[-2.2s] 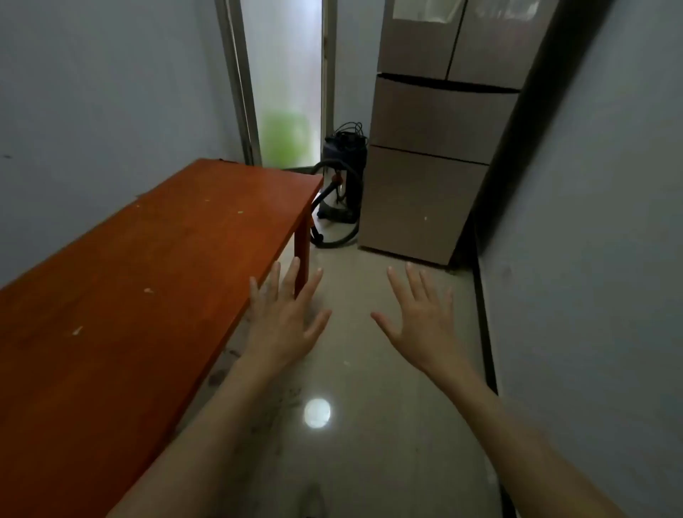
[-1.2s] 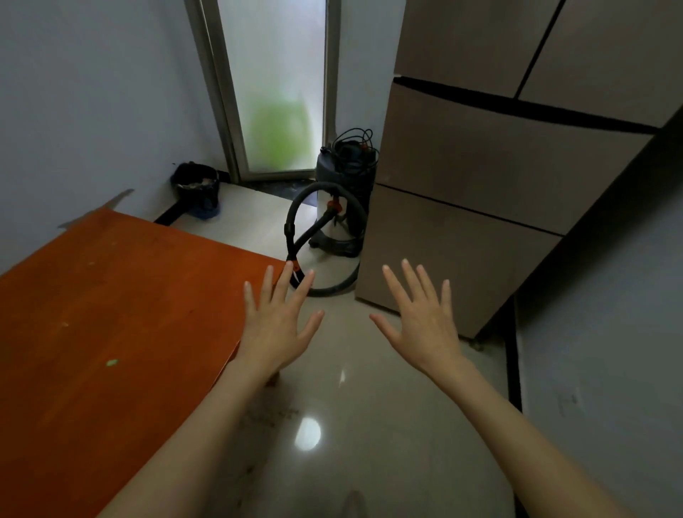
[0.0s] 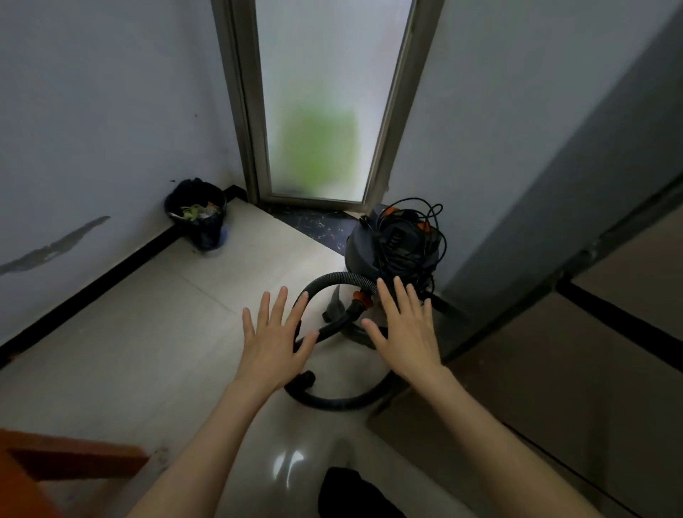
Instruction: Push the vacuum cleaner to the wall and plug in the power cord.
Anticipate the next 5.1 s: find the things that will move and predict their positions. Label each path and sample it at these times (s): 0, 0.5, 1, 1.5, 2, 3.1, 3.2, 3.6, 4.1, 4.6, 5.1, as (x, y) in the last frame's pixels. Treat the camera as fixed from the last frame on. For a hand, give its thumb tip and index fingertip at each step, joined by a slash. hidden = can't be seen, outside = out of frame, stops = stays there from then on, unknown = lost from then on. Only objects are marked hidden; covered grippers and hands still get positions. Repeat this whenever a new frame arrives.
grey canister vacuum cleaner: (391, 256) (391, 256) (391, 256) (390, 266) (367, 274) (301, 331) (298, 339) (293, 374) (304, 415) (303, 445) (367, 497)
black power cord with plug: (410, 237) (410, 237) (410, 237) (410, 237) (391, 259) (298, 333) (295, 342) (285, 385) (299, 441) (291, 479) outside
black vacuum hose with orange-collared handle: (333, 331) (333, 331) (333, 331) (333, 331) (292, 322) (226, 307) (227, 309) (235, 324) (242, 353) (246, 366) (293, 398)
left hand: (316, 330)/(304, 286) (347, 253)/(340, 232) (358, 220)/(364, 216) (384, 226)/(392, 215) (359, 239)/(367, 236) (293, 290)/(313, 297) (292, 297)/(311, 306) (294, 337)/(311, 350) (305, 385)/(324, 397) (307, 415)/(326, 431) (378, 473)/(404, 500)
right hand: (366, 314)/(384, 273) (381, 236)/(400, 220) (391, 223)/(404, 228) (395, 233)/(401, 246) (379, 250)/(371, 263) (291, 315)/(289, 312) (287, 323)/(286, 321) (280, 363)/(282, 358) (291, 421)/(290, 398) (289, 446)/(295, 433) (363, 515)/(358, 494)

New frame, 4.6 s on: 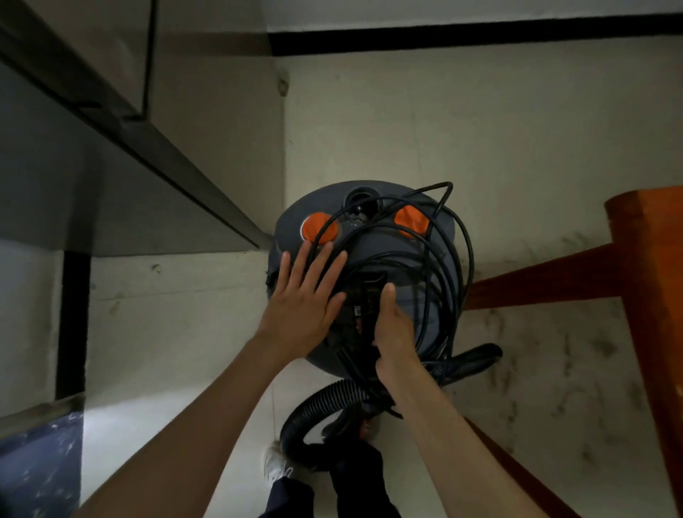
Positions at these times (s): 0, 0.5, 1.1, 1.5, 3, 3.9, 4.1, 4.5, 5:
grey canister vacuum cleaner: (363, 276) (356, 177) (361, 64) (361, 0) outside outside stops
black power cord with plug: (409, 256) (393, 131) outside outside outside outside outside outside outside
black vacuum hose with orange-collared handle: (333, 417) (322, 322) (332, 204) (348, 143) (365, 85) (350, 125) stops
left hand: (342, 287)/(337, 253) (337, 161)/(338, 129) (345, 23)/outside outside outside outside outside outside outside
right hand: (386, 283)/(364, 290) (379, 164)/(362, 188) (381, 27)/(362, 68) outside outside outside outside outside outside

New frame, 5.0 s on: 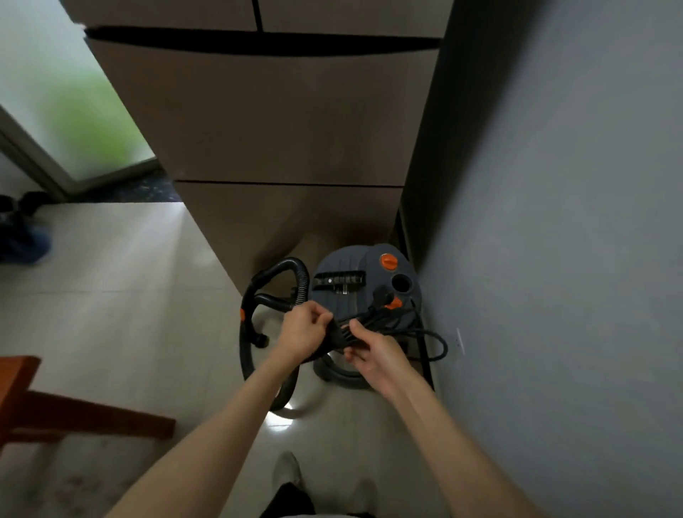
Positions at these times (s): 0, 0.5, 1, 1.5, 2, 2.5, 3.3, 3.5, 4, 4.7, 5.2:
black power cord with plug: (352, 329) (348, 330) (348, 330) (343, 327) (346, 344) (345, 350) (370, 369) (377, 375) (374, 397) (351, 431) (364, 415)
left hand: (325, 309)/(328, 316) (327, 316)/(321, 312) (329, 340)/(331, 333) (319, 335)/(322, 331) (322, 341)/(321, 335) (310, 309)/(315, 313) (340, 282)/(341, 265) (369, 329)/(375, 303) (369, 380)/(366, 382) (382, 369)/(376, 382) (386, 371)/(382, 379)
right hand: (345, 325)/(344, 329) (345, 322)/(341, 324) (336, 328)/(331, 341) (321, 347)/(327, 356) (345, 326)/(340, 316) (333, 352)/(338, 350) (371, 380)/(368, 377) (371, 385)/(369, 382) (387, 376)/(384, 366) (416, 356)/(417, 349) (441, 337)/(431, 337)

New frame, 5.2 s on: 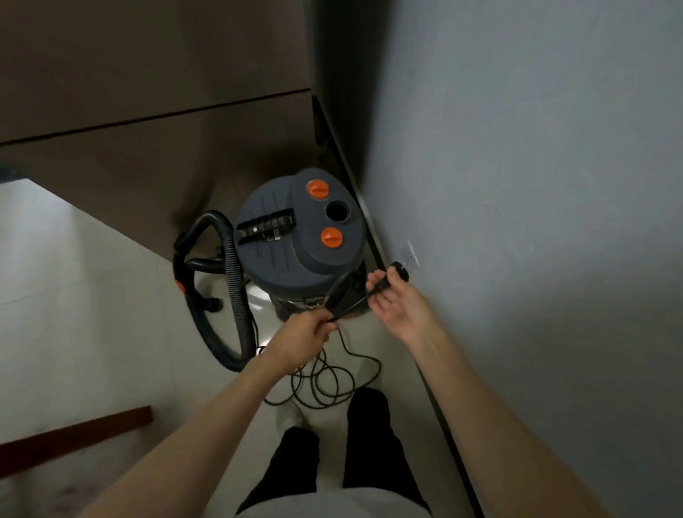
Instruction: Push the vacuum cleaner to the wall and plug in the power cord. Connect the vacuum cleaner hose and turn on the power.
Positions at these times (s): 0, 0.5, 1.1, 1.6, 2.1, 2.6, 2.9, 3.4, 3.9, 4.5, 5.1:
black power cord with plug: (326, 365) (317, 350) (320, 342) (319, 342) (317, 340) (314, 343) (312, 346) (311, 357) stops
black vacuum hose with orange-collared handle: (216, 280) (216, 280) (216, 280) (216, 280) (216, 280) (216, 280) (216, 280) (216, 280) (216, 280) (224, 260) (215, 258)
left hand: (333, 322)/(331, 330) (387, 279)/(387, 268) (390, 262)/(392, 260) (394, 261)/(397, 257) (393, 260)/(397, 256) (394, 261)/(399, 260) (395, 269)/(394, 257) (378, 286)/(370, 266) (262, 267)/(251, 253) (238, 262)/(235, 262) (227, 275)/(224, 266)
right hand: (386, 268)/(374, 272) (393, 263)/(390, 266) (397, 258)/(393, 261) (401, 258)/(398, 262) (402, 256)/(396, 260) (402, 260)/(399, 263) (407, 269)/(405, 274) (390, 266)/(396, 245) (293, 242)/(294, 218) (266, 244)/(278, 221) (190, 216)/(199, 238)

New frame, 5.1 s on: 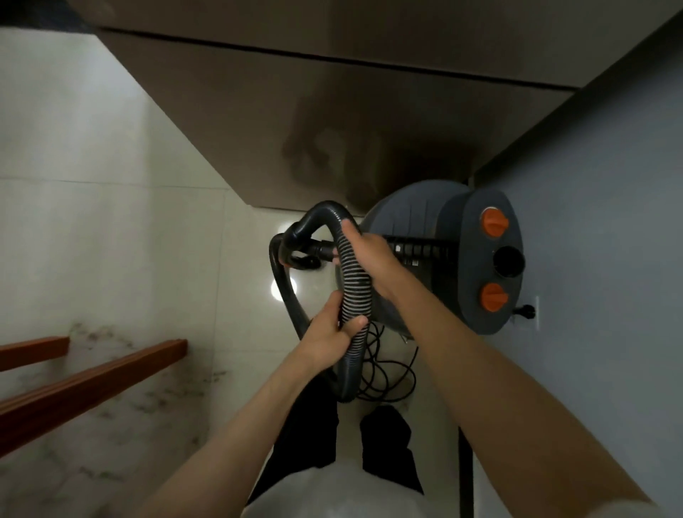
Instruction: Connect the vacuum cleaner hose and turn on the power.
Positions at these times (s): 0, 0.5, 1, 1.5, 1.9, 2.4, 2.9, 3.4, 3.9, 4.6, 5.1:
black vacuum hose with orange-collared handle: (341, 272) (344, 288) (419, 320) (464, 377) (414, 366) (419, 397) (471, 389) (506, 413) (503, 429) (515, 472) (535, 493)
left hand: (363, 315)/(358, 298) (268, 231)/(319, 252) (470, 376)/(477, 371) outside/(501, 411) (432, 383)/(448, 369) (474, 415)/(455, 394) (551, 506)/(527, 452) (471, 424)/(514, 370) outside outside outside
right hand: (341, 222)/(334, 246) (355, 333)/(339, 318) (468, 441)/(464, 410) outside/(524, 512) outside/(491, 496) (530, 396)/(498, 393) (488, 372)/(480, 379) outside/(532, 466) outside outside outside

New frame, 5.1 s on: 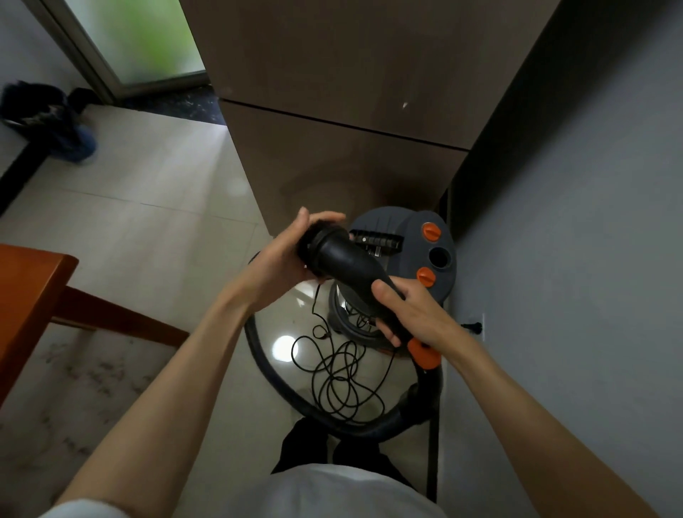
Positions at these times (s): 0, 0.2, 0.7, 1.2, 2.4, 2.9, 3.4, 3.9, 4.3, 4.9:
black vacuum hose with orange-collared handle: (400, 320) (408, 320) (409, 320) (427, 321) (411, 291) (371, 283) (375, 290) (368, 300) stops
left hand: (321, 211)/(349, 222) (337, 251)/(349, 226) (340, 247)/(351, 232) (352, 260)/(357, 219) (345, 221)/(332, 193) (380, 262)/(378, 267) (372, 273)/(376, 281) (363, 287)/(371, 291) (362, 284)/(370, 288) (360, 284)/(367, 287)
right hand: (362, 281)/(368, 303) (374, 281)/(371, 303) (371, 285)/(371, 301) (395, 251)/(383, 288) (391, 206)/(378, 253) (375, 214)/(368, 219) (424, 276)/(426, 270) (421, 269)/(430, 272) (432, 224)/(434, 219) (429, 221)/(435, 223)

